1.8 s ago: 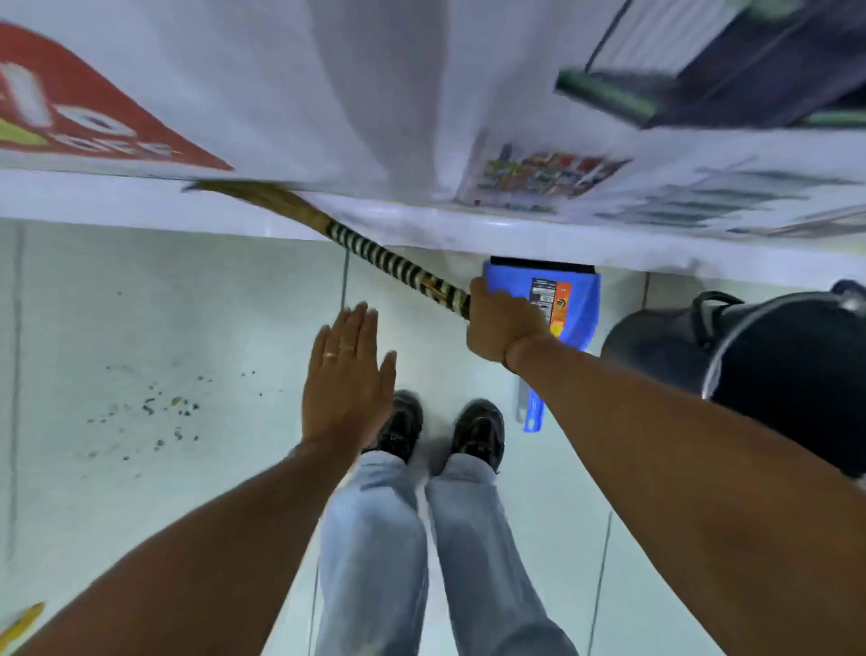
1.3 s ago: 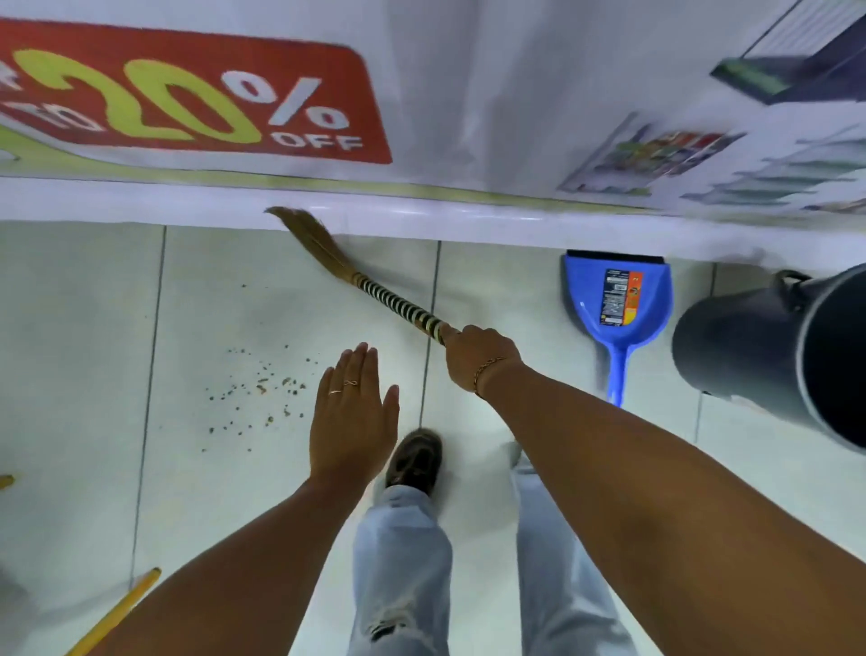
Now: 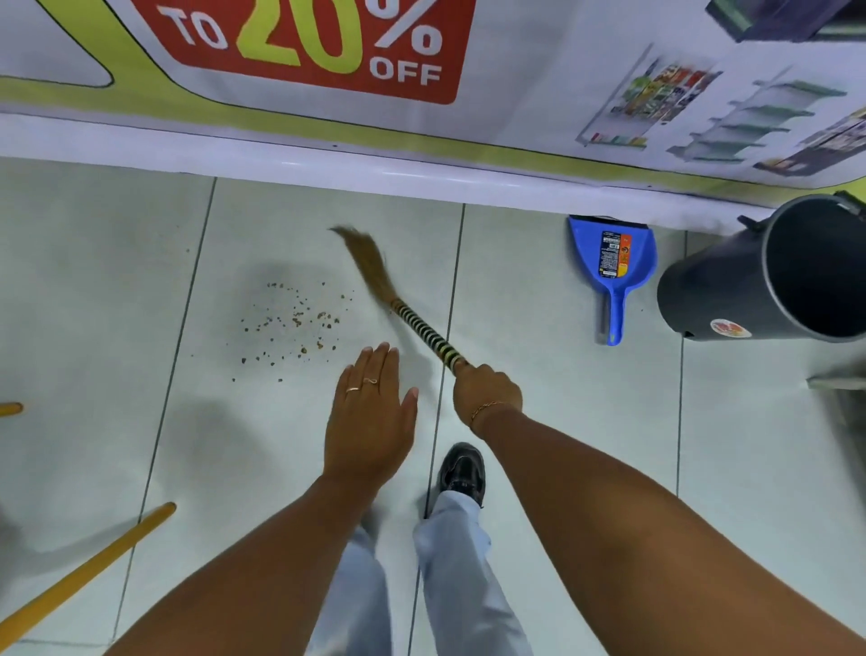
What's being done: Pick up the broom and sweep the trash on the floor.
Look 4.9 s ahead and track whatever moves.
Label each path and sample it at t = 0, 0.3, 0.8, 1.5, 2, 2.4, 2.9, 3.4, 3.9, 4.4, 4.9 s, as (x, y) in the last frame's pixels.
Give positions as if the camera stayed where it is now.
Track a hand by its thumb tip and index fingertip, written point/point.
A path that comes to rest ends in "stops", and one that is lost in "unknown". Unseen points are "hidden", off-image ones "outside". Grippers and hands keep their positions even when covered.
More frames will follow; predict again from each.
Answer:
straw broom with striped handle: (419, 329) (362, 353) (373, 449) (284, 419) (209, 439) (234, 518) (267, 444) (96, 478) (201, 424) (44, 391) (47, 331)
pile of brown trash crumbs: (298, 322) (298, 322) (298, 322) (253, 336) (207, 367) (207, 367) (270, 333) (296, 313) stops
left hand: (408, 392)/(385, 362) (317, 423)/(298, 385) (268, 463)/(264, 420) (216, 461)/(202, 419) (222, 466)/(193, 418) (214, 498)/(192, 453) (205, 512)/(183, 471) (178, 474)/(150, 437) (119, 464)/(95, 431) (42, 415)/(2, 392) outside
right hand: (470, 381)/(468, 368) (430, 430)/(426, 393) (383, 513)/(399, 492) (325, 478)/(337, 453) (288, 529)/(295, 491) (307, 553)/(307, 523) (328, 496)/(339, 473) (231, 543)/(235, 516) (235, 477)/(252, 476) (120, 487)/(138, 434) (61, 390)/(85, 382)

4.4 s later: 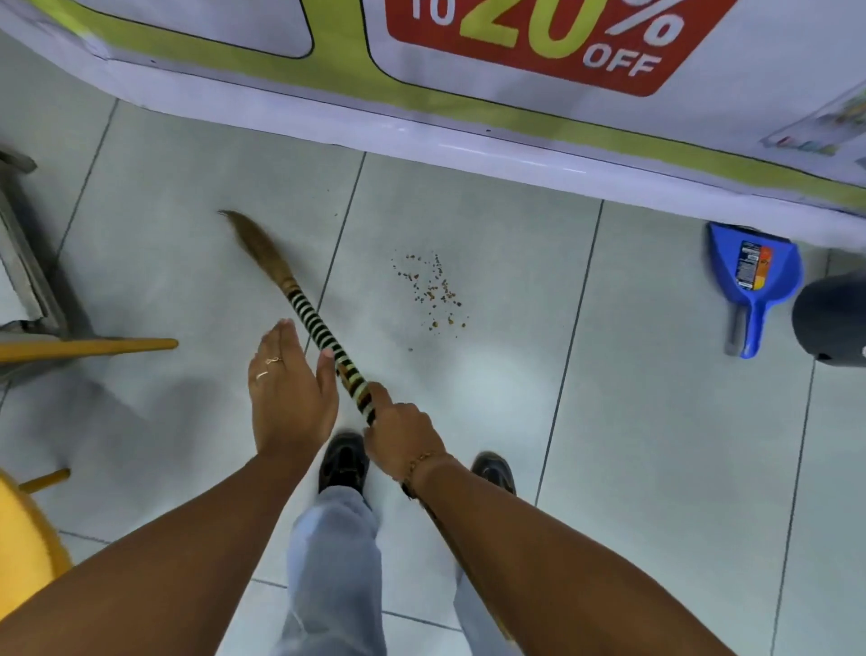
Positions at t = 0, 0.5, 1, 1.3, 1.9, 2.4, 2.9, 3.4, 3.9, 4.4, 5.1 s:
straw broom with striped handle: (318, 331) (298, 279) (359, 339) (365, 392) (441, 415) (543, 415) (518, 332) (398, 464) (367, 386) (405, 376) (395, 346)
pile of brown trash crumbs: (433, 291) (433, 291) (433, 291) (433, 291) (433, 291) (433, 291) (433, 291) (433, 291) (411, 280) (396, 268) (392, 259)
left hand: (322, 353)/(283, 328) (236, 339)/(202, 312) (273, 351)/(244, 319) (337, 389)/(313, 355) (454, 423)/(425, 383) (519, 426)/(485, 382) (455, 425)/(422, 381) (333, 428)/(320, 383) (289, 389)/(282, 338) (303, 406)/(292, 359) (296, 387)/(284, 341)
right hand: (367, 430)/(370, 384) (297, 334)/(304, 330) (340, 427)/(347, 405) (396, 484)/(393, 454) (525, 512)/(502, 480) (611, 477)/(584, 450) (550, 459)/(555, 416) (368, 537)/(368, 531) (341, 444)/(342, 444) (362, 466)/(374, 448) (380, 400)/(382, 406)

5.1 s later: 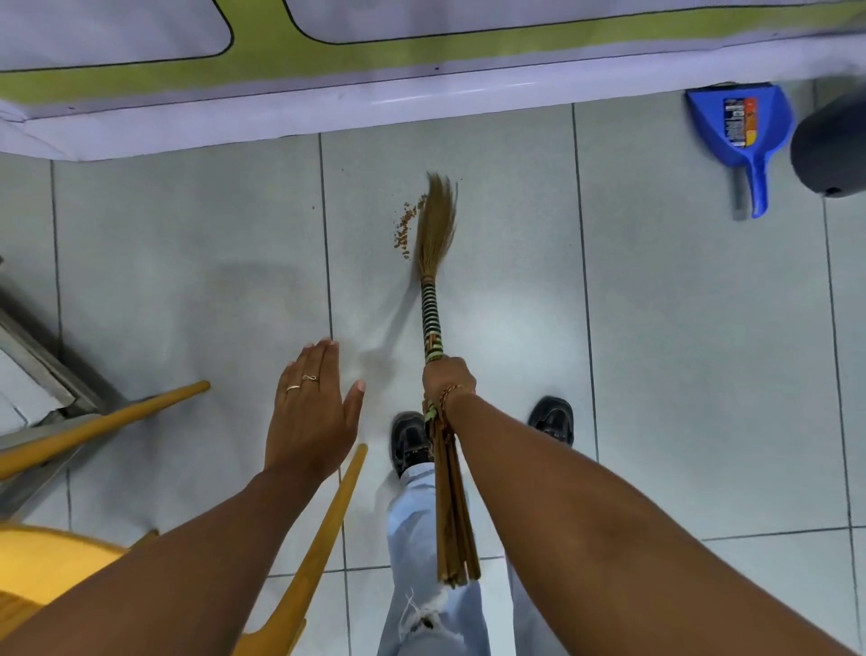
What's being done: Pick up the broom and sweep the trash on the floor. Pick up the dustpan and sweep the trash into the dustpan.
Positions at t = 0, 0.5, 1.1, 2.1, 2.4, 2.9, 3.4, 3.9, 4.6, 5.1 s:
straw broom with striped handle: (430, 314) (492, 239) (510, 252) (510, 164) (584, 157) outside (853, 157) outside (789, 222) (656, 313)
blue plastic dustpan: (741, 129) (741, 129) (741, 129) (741, 129) (741, 129) (741, 129) (738, 124) (713, 131) (699, 168) (579, 254)
pile of brown trash crumbs: (406, 227) (416, 218) (426, 221) (401, 243) stops
left hand: (358, 382)/(329, 343) (400, 380)/(366, 349) (459, 364)/(416, 343) (520, 235)/(470, 236) (581, 184)/(524, 188) outside/(825, 152) (807, 184)/(768, 183) (775, 188)/(749, 184) (766, 284)/(738, 270) (647, 378)/(620, 363)
right hand: (436, 369)/(437, 375) (524, 326)/(525, 303) (566, 301)/(563, 296) (590, 171)/(564, 171) (700, 171)/(661, 163) outside outside outside (833, 277)/(809, 279) (698, 348)/(680, 345)

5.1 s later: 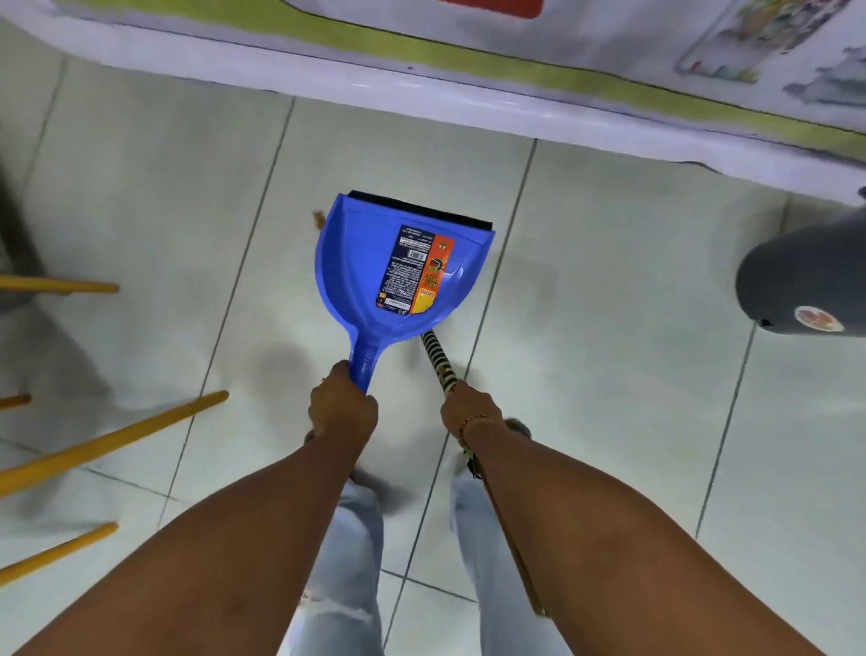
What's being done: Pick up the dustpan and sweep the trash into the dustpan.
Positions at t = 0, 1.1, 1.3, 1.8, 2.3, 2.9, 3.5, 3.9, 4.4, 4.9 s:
straw broom with striped handle: (436, 352) (334, 310) (309, 286) (337, 333) (256, 316) (233, 290) (341, 263) (359, 274) (363, 317) (386, 329)
blue plastic dustpan: (399, 275) (245, 293) (240, 272) (216, 255) (190, 250) (177, 251) (255, 276) (284, 283) (275, 251) (276, 250)
pile of brown trash crumbs: (319, 219) (319, 219) (314, 221) (307, 220) (307, 220) (307, 220) (307, 220) (307, 220) (296, 217) (279, 233)
left hand: (362, 398)/(353, 377) (210, 381)/(199, 371) (206, 359)/(196, 350) (150, 341)/(152, 331) (95, 332)/(98, 315) (99, 338)/(103, 323) (205, 345)/(208, 335) (253, 330)/(234, 321) (207, 276)/(206, 252) (212, 273)/(211, 250)
right hand: (450, 396)/(455, 392) (339, 369)/(349, 371) (323, 338)/(334, 340) (323, 393)/(332, 401) (231, 373)/(248, 376) (221, 351)/(239, 351) (337, 329)/(359, 324) (355, 330)/(369, 331) (375, 369)/(376, 364) (396, 376)/(402, 372)

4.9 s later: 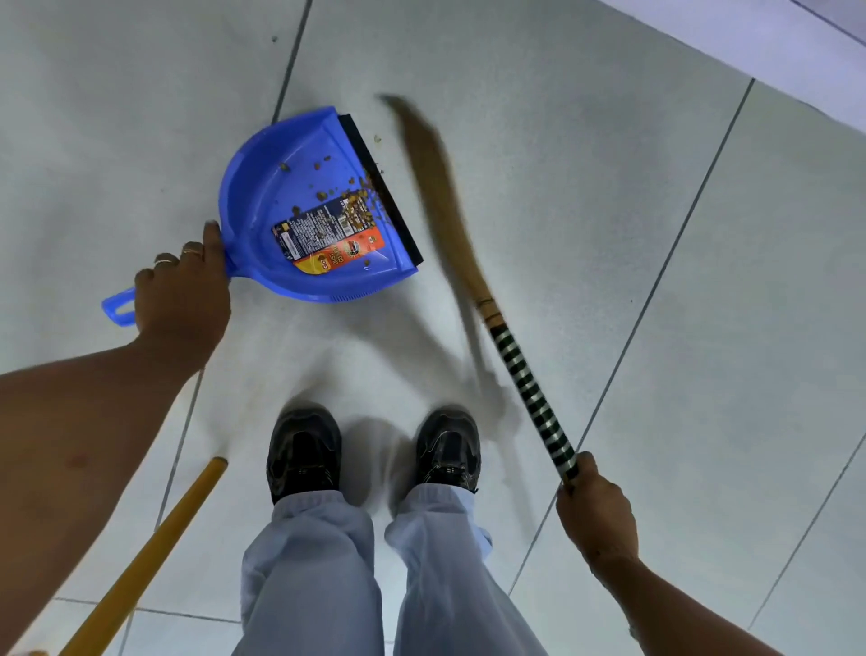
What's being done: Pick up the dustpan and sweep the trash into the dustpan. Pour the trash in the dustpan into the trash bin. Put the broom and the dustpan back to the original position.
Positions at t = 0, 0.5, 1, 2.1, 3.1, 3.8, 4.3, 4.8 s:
straw broom with striped handle: (528, 390) (493, 394) (498, 398) outside outside outside outside outside
blue plastic dustpan: (309, 216) (305, 219) (313, 220) outside outside outside outside outside
pile of brown trash crumbs: (349, 206) (341, 215) (347, 215) (804, 246) outside hidden hidden hidden
left hand: (207, 279)/(200, 227) (209, 280)/(204, 225) (211, 288)/(203, 252) outside outside outside outside outside
right hand: (574, 490)/(573, 477) (539, 500)/(540, 492) (540, 517)/(542, 509) outside outside outside outside outside

